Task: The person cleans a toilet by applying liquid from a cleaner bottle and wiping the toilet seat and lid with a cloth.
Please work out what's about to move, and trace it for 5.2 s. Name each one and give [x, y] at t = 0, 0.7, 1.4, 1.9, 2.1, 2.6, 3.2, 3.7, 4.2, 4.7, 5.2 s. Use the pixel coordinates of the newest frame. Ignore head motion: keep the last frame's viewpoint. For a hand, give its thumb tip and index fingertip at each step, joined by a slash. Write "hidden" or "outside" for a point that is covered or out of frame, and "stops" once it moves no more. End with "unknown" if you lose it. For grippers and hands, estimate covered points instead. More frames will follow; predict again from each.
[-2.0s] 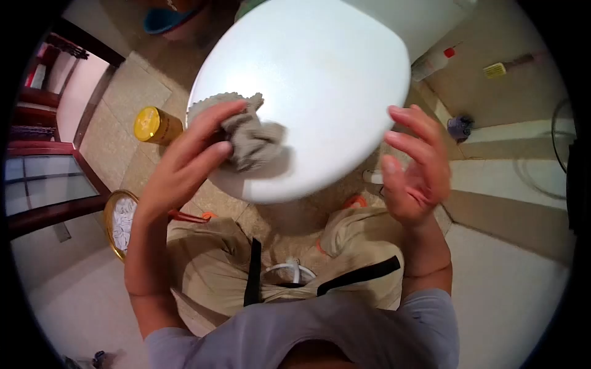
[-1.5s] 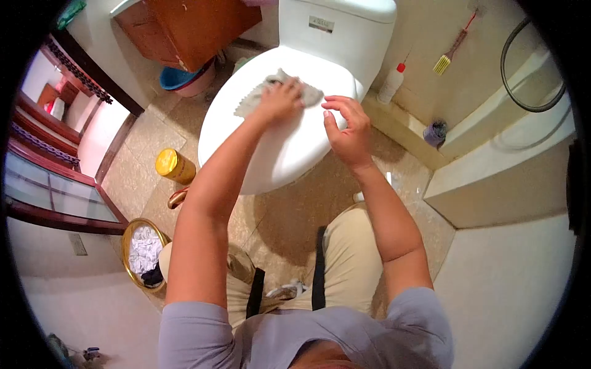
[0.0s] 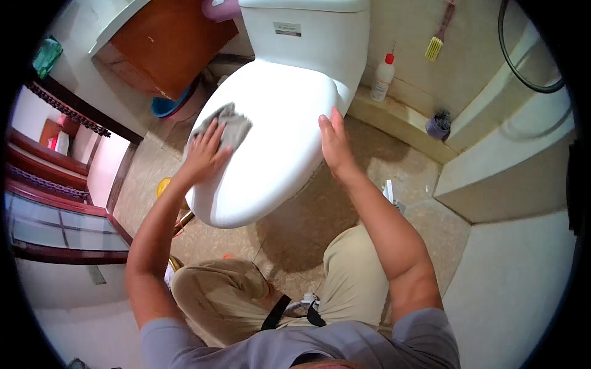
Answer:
gray cleaning cloth: [226, 127] [233, 186] [309, 86] [272, 184] [236, 215] [272, 175] [199, 145] [229, 203] [219, 219] [195, 231] [161, 223]
white toilet lid: [266, 140] [266, 140] [266, 140] [266, 140] [266, 140] [266, 140] [266, 140] [266, 140] [266, 140] [266, 140] [234, 136]
left hand: [228, 150]/[222, 124] [225, 221]/[232, 192] [337, 109]/[342, 99] [263, 213]/[284, 195] [220, 243]/[239, 226] [301, 203]/[310, 176] [197, 151]/[191, 139] [236, 236]/[237, 215] [213, 247]/[217, 230] [182, 234]/[186, 218] [139, 223]/[142, 210]
right hand: [321, 117]/[332, 109] [327, 113]/[335, 107] [351, 104]/[345, 99] [352, 110]/[350, 108] [347, 109]/[347, 106] [333, 110]/[335, 103] [326, 109]/[333, 101] [309, 119]/[322, 106] [293, 139]/[307, 114] [269, 219]/[224, 198] [252, 206]/[229, 187]

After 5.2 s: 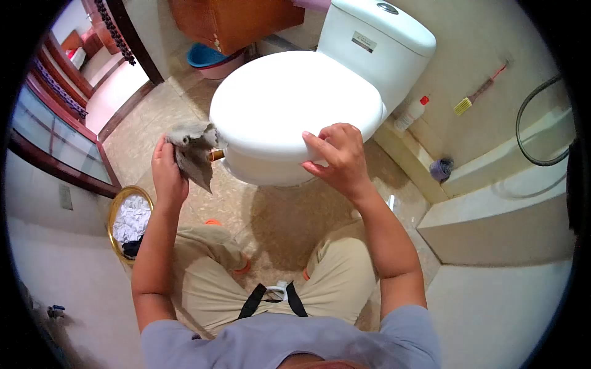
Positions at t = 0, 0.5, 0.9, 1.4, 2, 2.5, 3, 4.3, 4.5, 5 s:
gray cleaning cloth: [194, 150] [244, 130] [197, 78] [238, 99] [286, 108] [412, 29] [353, 118] [241, 112] [253, 158] [291, 156]
white toilet lid: [295, 103] [297, 102] [328, 26] [368, 33] [366, 44] stops
left hand: [169, 141]/[178, 129] [273, 147]/[287, 131] [183, 83]/[193, 68] [222, 84]/[229, 73] [277, 95]/[281, 84] [265, 153]/[271, 135] [247, 181]/[253, 165] [236, 176]/[239, 165] [201, 157]/[199, 143] [192, 161]/[190, 153]
right hand: [307, 164]/[306, 136] [303, 166]/[311, 149] [368, 56]/[386, 40] [434, 7]/[439, 10] [282, 114]/[288, 89] [406, 42]/[403, 30] [362, 129]/[352, 115] [229, 140]/[220, 130] [265, 182]/[246, 176] [288, 177]/[279, 161]

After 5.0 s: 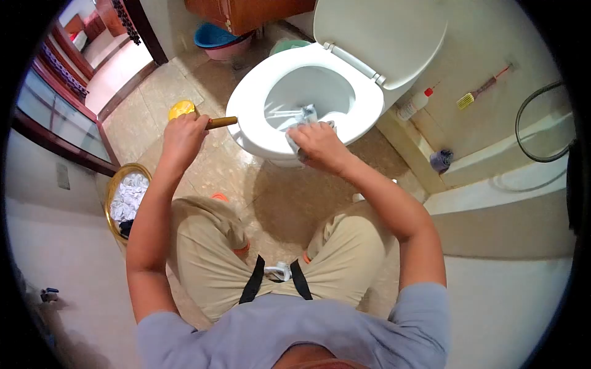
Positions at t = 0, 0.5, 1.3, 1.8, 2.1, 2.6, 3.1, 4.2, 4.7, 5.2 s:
gray cleaning cloth: [305, 129] [389, 22] hidden hidden hidden [400, 69] hidden [293, 145] [363, 83] [277, 54]
white toilet seat ring: [309, 100] [343, 30] [360, 46] [352, 44] [346, 44] [336, 43] [375, 35] [378, 23] stops
toilet brush with gold and white handle: [233, 121] [228, 100] [237, 123] [323, 137] [377, 150] [435, 168] [406, 157] stops
left hand: [205, 129]/[203, 121] [177, 121]/[177, 118] [183, 152]/[183, 153] unknown
right hand: [300, 150]/[293, 133] [378, 18]/[388, 24] [389, 5]/[391, 13] unknown

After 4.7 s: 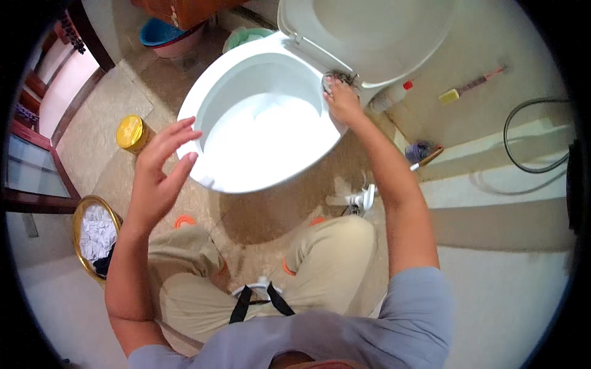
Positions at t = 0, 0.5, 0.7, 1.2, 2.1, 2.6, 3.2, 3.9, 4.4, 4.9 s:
gray cleaning cloth: [338, 81] [232, 51] [192, 103] [204, 172] [311, 115] [426, 23] [371, 65] [355, 63] [330, 59] [302, 40]
left hand: [191, 155]/[197, 133] [158, 143]/[163, 122] [142, 140]/[146, 120] [111, 155]/[112, 135] [147, 144]/[153, 125] [189, 135]/[195, 118] [182, 147]/[190, 129] [210, 143]/[220, 126] [219, 136]/[230, 119] [223, 127]/[232, 113]
right hand: [324, 94]/[328, 78] [223, 60]/[224, 57] [170, 131]/[174, 128] [205, 192]/[183, 181] [329, 136]/[312, 124] [403, 38]/[420, 18] [361, 80]/[356, 69] [355, 66]/[355, 64] [334, 68]/[332, 64] [308, 60]/[306, 51]

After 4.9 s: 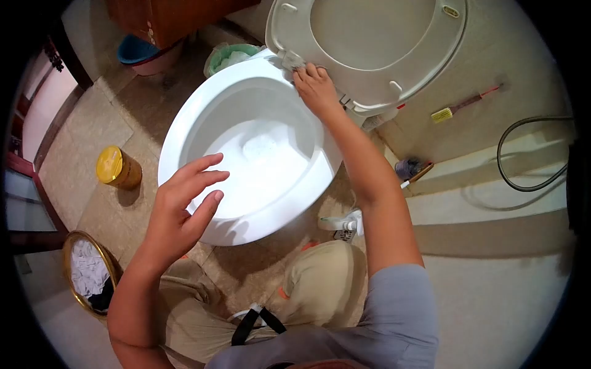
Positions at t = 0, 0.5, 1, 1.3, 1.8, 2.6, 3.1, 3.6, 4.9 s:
gray cleaning cloth: [294, 63] [319, 97] [317, 106] [338, 145] [295, 40] outside outside [298, 21] outside
left hand: [218, 196]/[226, 177] [206, 199]/[214, 181] [220, 200]/[229, 179] [219, 199]/[227, 181] [230, 143]/[236, 123] [196, 108]/[186, 112] [196, 120]/[186, 117] [194, 123]/[185, 116] [198, 127]/[187, 119]
right hand: [300, 86]/[297, 76] [322, 109]/[316, 100] [321, 109]/[316, 90] [347, 146]/[337, 133] [299, 44]/[297, 40] outside outside [303, 27]/[305, 24] outside

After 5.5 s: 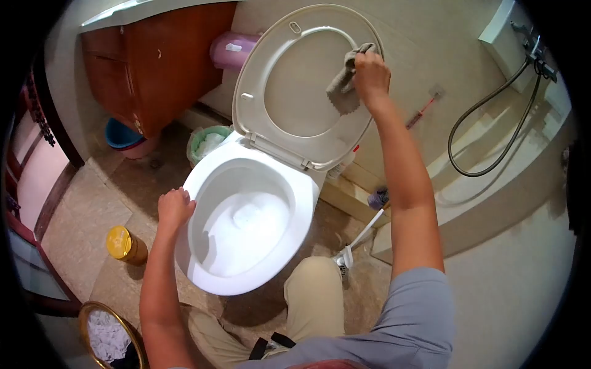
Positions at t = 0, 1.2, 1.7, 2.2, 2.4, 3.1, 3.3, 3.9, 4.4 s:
gray cleaning cloth: [347, 83] [330, 125] [327, 58] [341, 80] [336, 119] [355, 101] [344, 124] [353, 115] [335, 129]
right hand: [361, 63]/[360, 63] [341, 128]/[338, 121] [328, 37]/[332, 34] [355, 62]/[352, 57] [346, 115]/[344, 110] [373, 83]/[373, 83] [358, 119]/[362, 117] [364, 102]/[363, 99] [332, 136]/[333, 137]

